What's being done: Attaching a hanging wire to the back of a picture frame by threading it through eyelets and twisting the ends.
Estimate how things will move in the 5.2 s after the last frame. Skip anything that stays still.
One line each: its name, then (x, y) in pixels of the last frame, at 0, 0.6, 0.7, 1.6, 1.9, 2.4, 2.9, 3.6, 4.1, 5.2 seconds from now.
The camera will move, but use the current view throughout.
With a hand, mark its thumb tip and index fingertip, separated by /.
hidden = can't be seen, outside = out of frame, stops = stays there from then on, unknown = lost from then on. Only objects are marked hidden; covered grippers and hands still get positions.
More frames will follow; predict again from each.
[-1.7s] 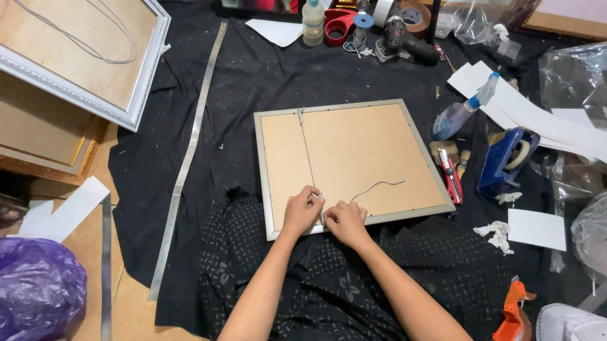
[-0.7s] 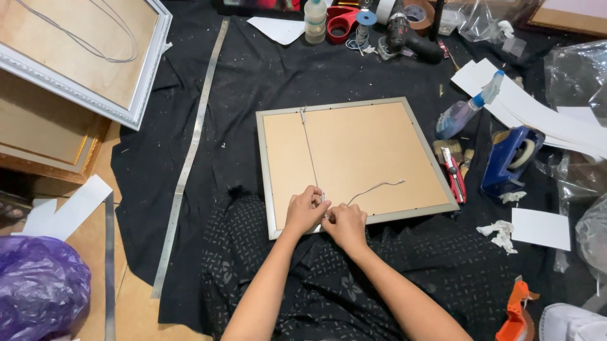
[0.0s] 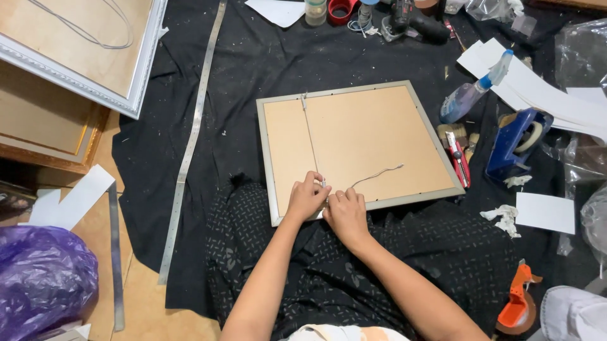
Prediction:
right hand: (330, 209)/(333, 208) (329, 199)/(327, 206) (331, 194)/(328, 201) (331, 200)/(333, 198) (331, 209)/(333, 204) (332, 206)/(334, 204) (332, 207)/(333, 205) (327, 209)/(326, 207) (326, 207)/(331, 208) (332, 200)/(334, 209)

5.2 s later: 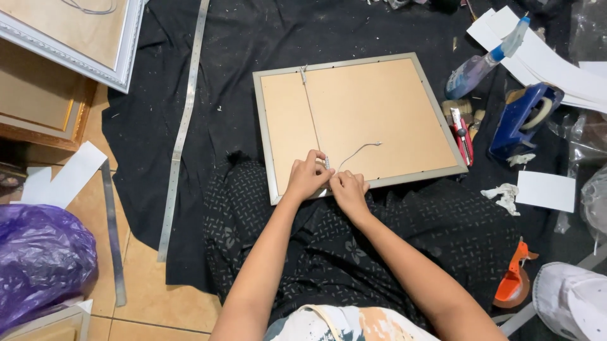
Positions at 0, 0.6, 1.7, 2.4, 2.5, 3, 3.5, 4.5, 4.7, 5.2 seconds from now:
left hand: (334, 173)/(325, 161) (333, 171)/(323, 161) (332, 170)/(323, 161) (322, 158)/(325, 157) stops
right hand: (332, 178)/(334, 187) (345, 166)/(347, 176) (328, 185)/(336, 173) (325, 163)/(325, 167) (325, 162)/(324, 164) (325, 157)/(326, 156) (326, 174)/(327, 173) (324, 178)/(327, 179) (324, 172)/(326, 174) (324, 184)/(332, 184)

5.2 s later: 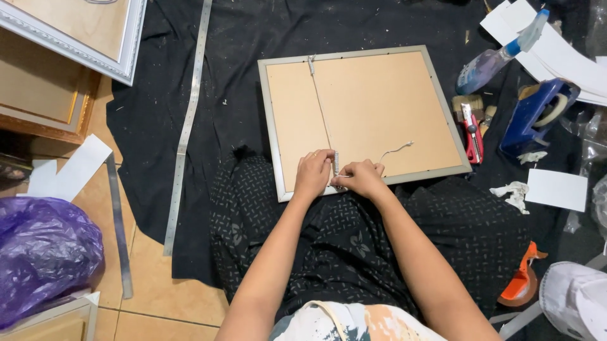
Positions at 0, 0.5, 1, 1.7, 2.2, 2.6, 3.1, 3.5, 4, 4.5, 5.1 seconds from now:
left hand: (328, 159)/(335, 154) (337, 161)/(336, 155) (340, 165)/(336, 155) (339, 165)/(335, 154) (340, 165)/(335, 154) (337, 163)/(330, 156) stops
right hand: (332, 182)/(340, 182) (338, 174)/(336, 173) (344, 172)/(342, 172) (340, 174)/(338, 174) (330, 181)/(339, 181) (339, 178)/(343, 181) (344, 163)/(343, 170) (405, 134)/(411, 145) (339, 180)/(341, 176) (341, 176)/(344, 173) (336, 175)/(334, 176)

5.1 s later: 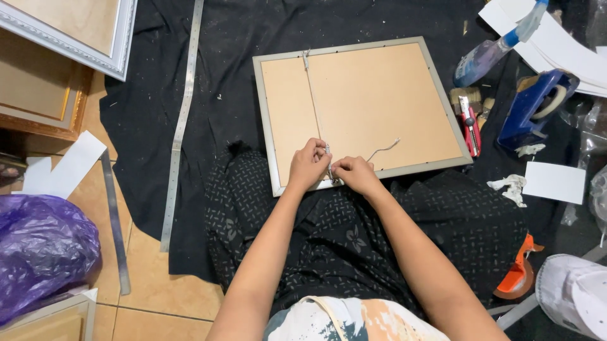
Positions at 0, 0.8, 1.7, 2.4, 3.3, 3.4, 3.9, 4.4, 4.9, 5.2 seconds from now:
right hand: (332, 169)/(330, 170) (329, 174)/(337, 175) (342, 159)/(339, 163) (346, 161)/(345, 153) (335, 172)/(337, 171) (337, 171)/(337, 170) (337, 174)/(339, 169) (333, 173)/(336, 175) (325, 180)/(333, 178) (328, 176)/(336, 177)

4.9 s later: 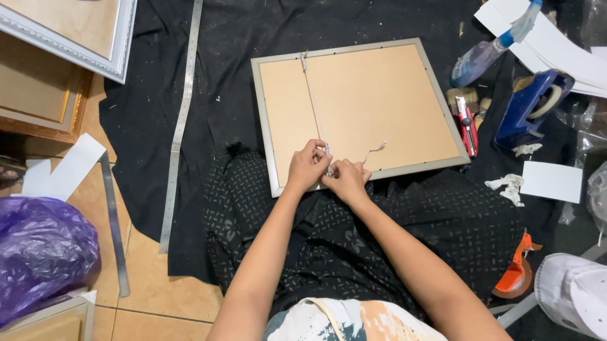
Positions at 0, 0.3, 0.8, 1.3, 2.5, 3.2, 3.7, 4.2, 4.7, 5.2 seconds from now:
left hand: (331, 158)/(326, 148) (331, 158)/(327, 149) (332, 159)/(326, 150) (335, 160)/(325, 149) (336, 166)/(328, 149) (335, 166)/(327, 149) (332, 163)/(327, 146) (327, 180)/(322, 173) stops
right hand: (323, 181)/(331, 178) (327, 177)/(334, 178) (334, 177)/(339, 177) (329, 167)/(332, 177) (372, 136)/(375, 148) (332, 178)/(338, 170) (331, 175)/(330, 172) stops

